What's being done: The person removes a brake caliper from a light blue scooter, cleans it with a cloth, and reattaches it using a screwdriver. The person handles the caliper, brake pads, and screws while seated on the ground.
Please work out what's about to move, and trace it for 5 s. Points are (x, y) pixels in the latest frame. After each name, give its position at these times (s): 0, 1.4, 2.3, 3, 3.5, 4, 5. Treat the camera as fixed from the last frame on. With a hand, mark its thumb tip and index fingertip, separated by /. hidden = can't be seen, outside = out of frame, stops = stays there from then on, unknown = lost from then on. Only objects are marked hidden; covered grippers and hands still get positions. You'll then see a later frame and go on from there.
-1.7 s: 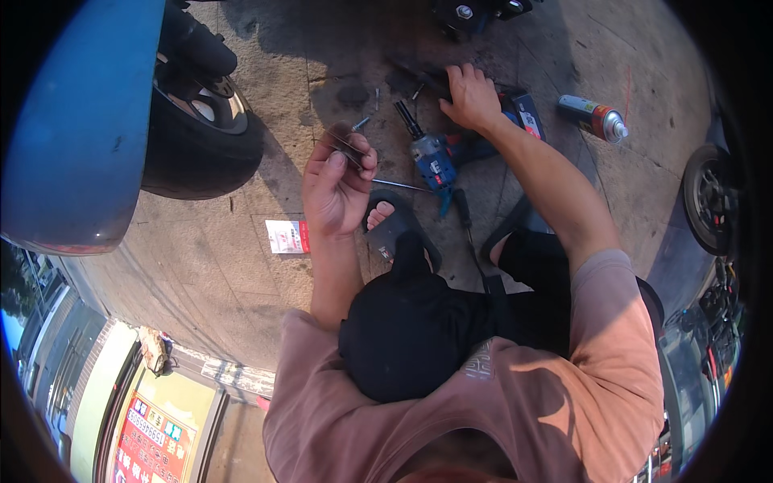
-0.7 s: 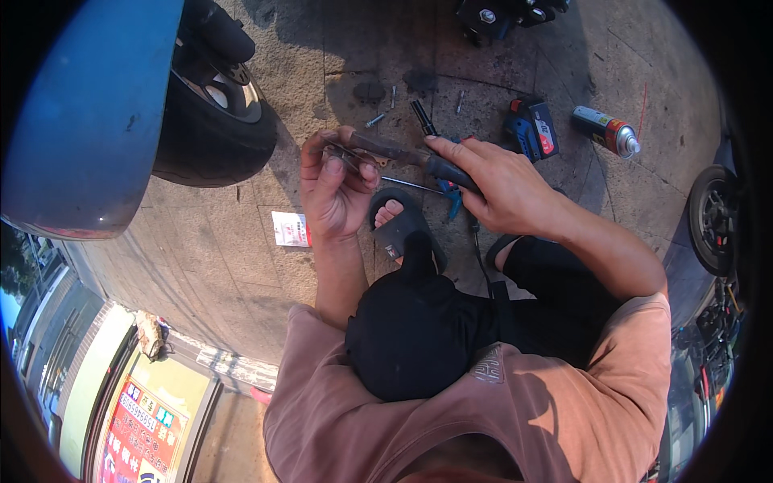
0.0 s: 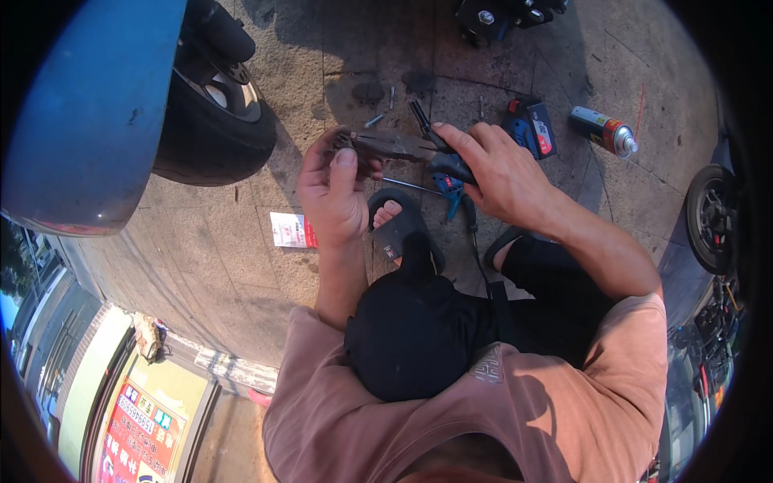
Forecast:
dark-handled combination pliers: (417, 156) (416, 143) (412, 138) (422, 132) (419, 138) (416, 138) (429, 110)
metal spring clip with U-shaped pin: (345, 144) (343, 141) (340, 145) (343, 143) (340, 146) (340, 144) (363, 122)
left hand: (344, 154)/(339, 126) (347, 147)/(341, 127) (345, 149)/(337, 131) (339, 156)/(325, 131) (344, 156)/(335, 128) (352, 149)/(339, 126) (372, 126)/(361, 110)
right hand: (469, 181)/(439, 126) (458, 151)/(431, 100) (457, 141)/(427, 94) (467, 143)/(434, 102) (467, 145)/(433, 98) (468, 142)/(444, 104) (484, 113)/(453, 71)

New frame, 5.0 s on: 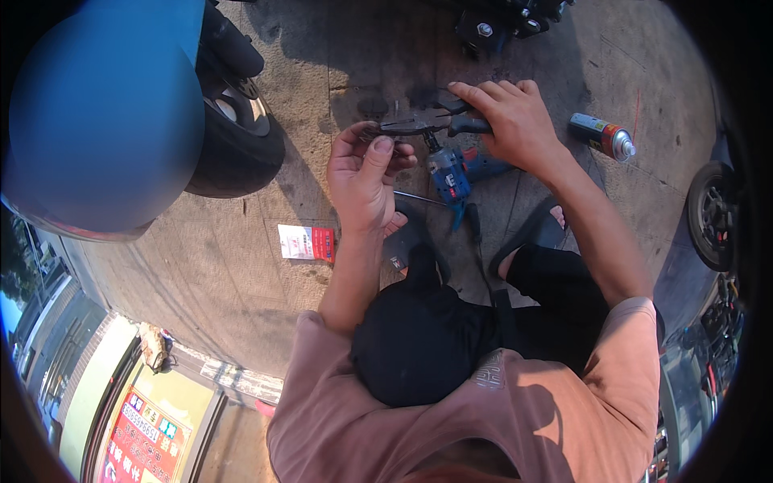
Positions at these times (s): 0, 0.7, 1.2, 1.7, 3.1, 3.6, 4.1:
dark-handled combination pliers: (432, 123) (440, 164) (421, 180) (423, 161) (450, 120) (436, 130) (438, 133)
metal spring clip with U-shaped pin: (370, 136) (351, 117) (358, 120) (354, 132) (361, 137) stops
left hand: (378, 140)/(367, 124) (326, 131)/(326, 107) (346, 139)/(320, 110) (329, 137)/(328, 102) (336, 139)/(340, 105) (361, 139)/(350, 109) (378, 139)/(357, 108)
right hand: (485, 124)/(455, 84) (464, 204)/(455, 201) (435, 225)/(417, 217) (458, 201)/(442, 171) (489, 158)/(463, 108) (495, 150)/(461, 94) (473, 151)/(465, 113)

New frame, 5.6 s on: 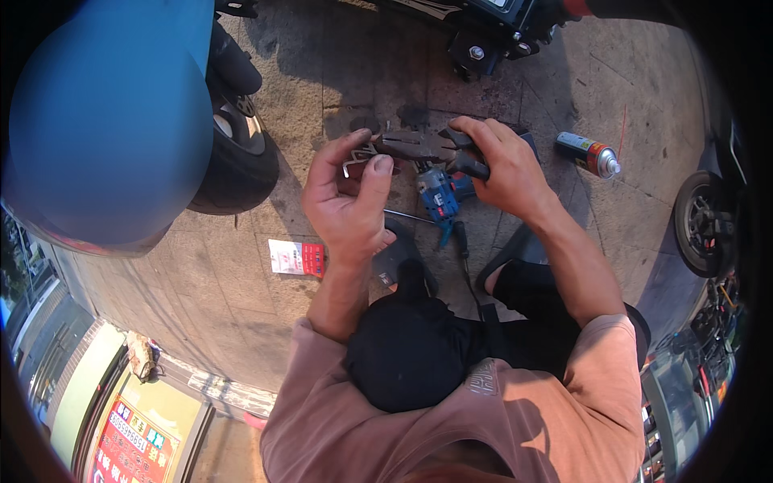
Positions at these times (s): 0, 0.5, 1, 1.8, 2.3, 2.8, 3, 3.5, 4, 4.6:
dark-handled combination pliers: (435, 149) (444, 137) (455, 154) (454, 187) (433, 148) (435, 145) (435, 143) (431, 145) (436, 127) (445, 107)
metal spring clip with U-shaped pin: (361, 156) (369, 153) (364, 158) (363, 162) (350, 145) (356, 147) (357, 148) (361, 155) (363, 157) (376, 169)
left hand: (383, 160)/(356, 132) (388, 157)/(360, 126) (371, 171)/(347, 124) (375, 182)/(353, 128) (363, 156)/(351, 123) (368, 155)/(357, 124) (375, 155)/(359, 129) (379, 159)/(358, 141) (379, 164)/(353, 136) (382, 187)/(365, 136)
right hand: (473, 160)/(457, 124) (503, 146)/(470, 104) (485, 195)/(464, 169) (494, 226)/(478, 213) (492, 169)/(455, 117) (484, 172)/(460, 122) (481, 165)/(457, 117) (477, 155)/(447, 109) (488, 123)/(455, 85) (449, 169)/(446, 128)

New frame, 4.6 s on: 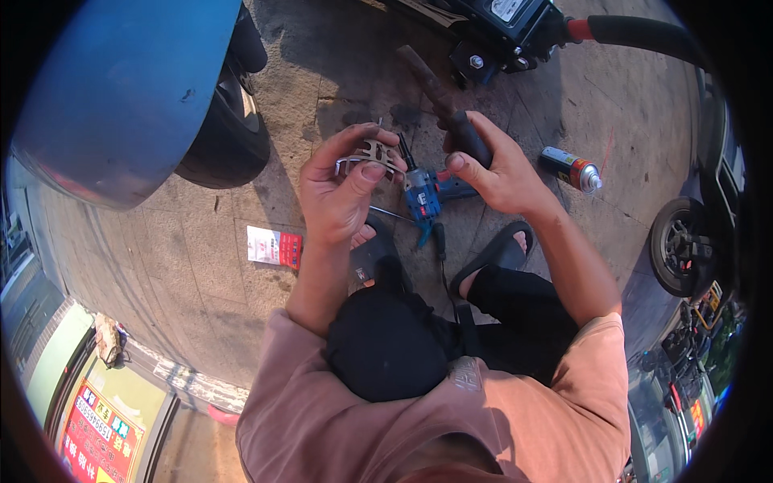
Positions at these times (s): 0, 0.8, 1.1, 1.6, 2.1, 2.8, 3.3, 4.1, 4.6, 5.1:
dark-handled combination pliers: (444, 106) (403, 107) (422, 94) (431, 93) stops
metal spring clip with U-shaped pin: (373, 156) (404, 190) (356, 160) (359, 148) (335, 202) (341, 174) (361, 179) (355, 178) (354, 170) (336, 210)
copper-backed brake pad: hidden hidden hidden hidden (358, 179) (369, 161) (378, 161) (369, 169) (369, 164) (342, 195)
left hand: (377, 174)/(366, 122) (414, 208)/(411, 164) (356, 168)/(354, 142) (348, 145)/(348, 133) (330, 196)/(325, 189) (327, 178)/(330, 165) (346, 178)/(347, 163) (345, 175)/(346, 163) (346, 171)/(346, 160) (325, 206)/(331, 185)
right hand: (443, 164)/(441, 127) (414, 195)/(392, 152) (422, 123)/(435, 104) (418, 125)/(420, 111) (366, 175)/(370, 159) (370, 163)/(365, 157) (381, 157)/(373, 153) (374, 165)/(365, 158) (375, 159)/(367, 153) (347, 192)/(342, 189)

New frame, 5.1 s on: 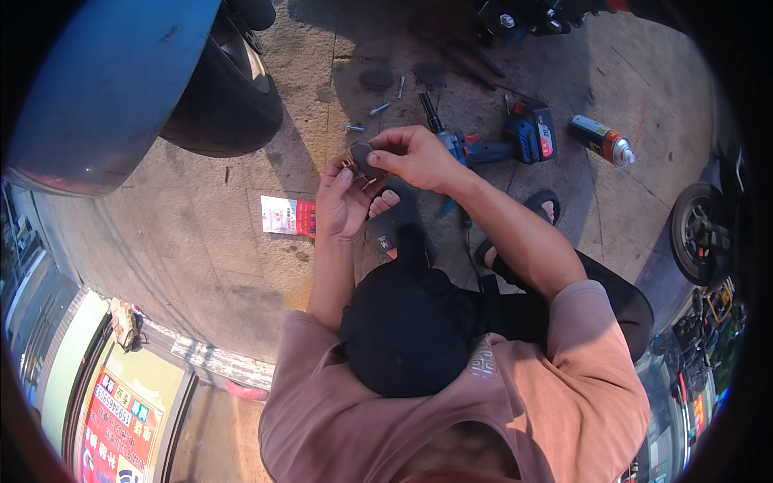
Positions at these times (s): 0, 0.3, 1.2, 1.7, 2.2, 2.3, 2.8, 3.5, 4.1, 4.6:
metal spring clip with U-shaped pin: (358, 175) (313, 209) (312, 162) (331, 148) (355, 140) (355, 139) (361, 133) (369, 126) hidden hidden
copper-backed brake pad: (364, 159) (314, 195) (332, 155) (351, 147) (358, 133) (360, 130) (371, 133) (387, 138) (376, 146) (374, 146)
brake pad with pale metal back: hidden (346, 159) (396, 123) (410, 126) (383, 168) (384, 159) (382, 148) (394, 120) (392, 125) (395, 128)
left hand: (345, 172)/(351, 149) (295, 207)/(301, 184) (324, 174)/(308, 149) (321, 158)/(335, 134) (338, 145)/(358, 123) (342, 145)/(362, 124) (345, 140)/(369, 122) (370, 138)/(368, 119) (350, 148)/(350, 126) (345, 152)/(345, 129)
right hand: (369, 156)/(363, 153) (354, 155)/(354, 137) (400, 128)/(392, 115) (415, 134)/(402, 109) (408, 165)/(390, 170) (409, 161)/(392, 164) (412, 151)/(385, 151) (411, 131)/(399, 119) (400, 144)/(390, 129) (402, 144)/(394, 131)

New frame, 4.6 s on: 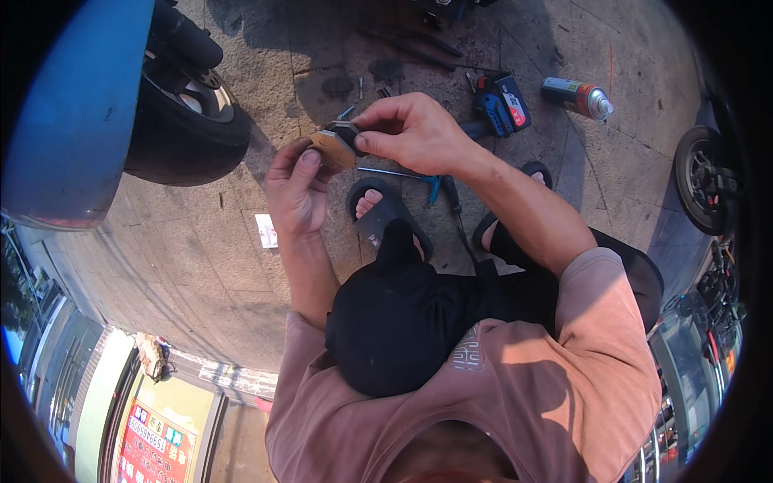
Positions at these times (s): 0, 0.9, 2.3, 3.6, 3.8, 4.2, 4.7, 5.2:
metal spring clip with U-shaped pin: hidden hidden (324, 154) (336, 147) (338, 147) (341, 148) (345, 149) (331, 212)
copper-backed brake pad: (332, 150) (324, 153) (349, 161) (362, 156) (366, 141) (364, 133) (367, 147) hidden
brake pad with pale metal back: (344, 129) (335, 129) (354, 138) (362, 126) (361, 113) (362, 120) (363, 130) (369, 191)
left hand: (307, 160)/(304, 140) (300, 159)/(295, 142) (319, 173)/(313, 150) (334, 163)/(326, 134) (337, 151)/(336, 128) (340, 152)/(341, 131) (351, 166)/(338, 142) (363, 209)/(339, 175)
right hand: (357, 142)/(350, 131) (344, 142)/(339, 132) (374, 158)/(359, 145) (385, 140)/(368, 136) (381, 123)/(366, 123) (367, 139)/(362, 120) (377, 157)/(364, 130) (383, 186)/(367, 169)

